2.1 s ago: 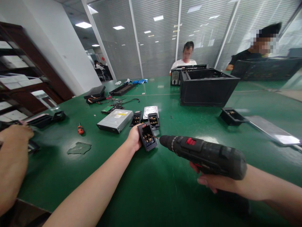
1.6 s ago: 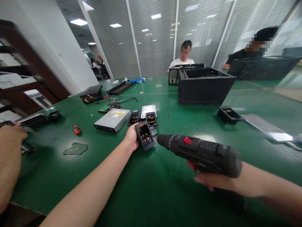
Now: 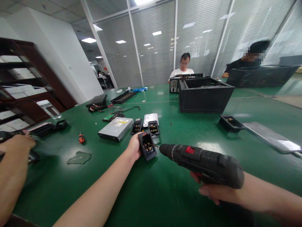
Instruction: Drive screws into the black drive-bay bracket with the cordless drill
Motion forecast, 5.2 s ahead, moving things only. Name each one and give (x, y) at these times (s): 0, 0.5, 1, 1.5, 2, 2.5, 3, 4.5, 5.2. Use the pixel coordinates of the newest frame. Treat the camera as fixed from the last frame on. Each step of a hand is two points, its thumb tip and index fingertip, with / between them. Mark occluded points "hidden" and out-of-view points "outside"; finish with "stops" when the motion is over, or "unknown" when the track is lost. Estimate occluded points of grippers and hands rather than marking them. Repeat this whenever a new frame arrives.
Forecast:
right hand: (202, 191)/(199, 184) (203, 192)/(196, 179) (203, 192)/(195, 181) (202, 192)/(197, 182) (203, 192)/(195, 181) (203, 192)/(196, 181) (204, 193)/(200, 185) (203, 193)/(198, 182) (202, 192)/(197, 181)

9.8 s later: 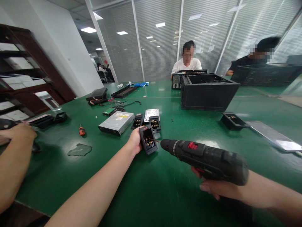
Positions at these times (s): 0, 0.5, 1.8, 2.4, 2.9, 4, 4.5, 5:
black cordless drill: (205, 160) (204, 160) (198, 159) (198, 160) (200, 163) stops
right hand: (203, 187)/(199, 178) (203, 187)/(197, 178) (203, 190)/(197, 180) (181, 169)/(171, 160) (202, 190)/(197, 177) (202, 189)/(196, 176) stops

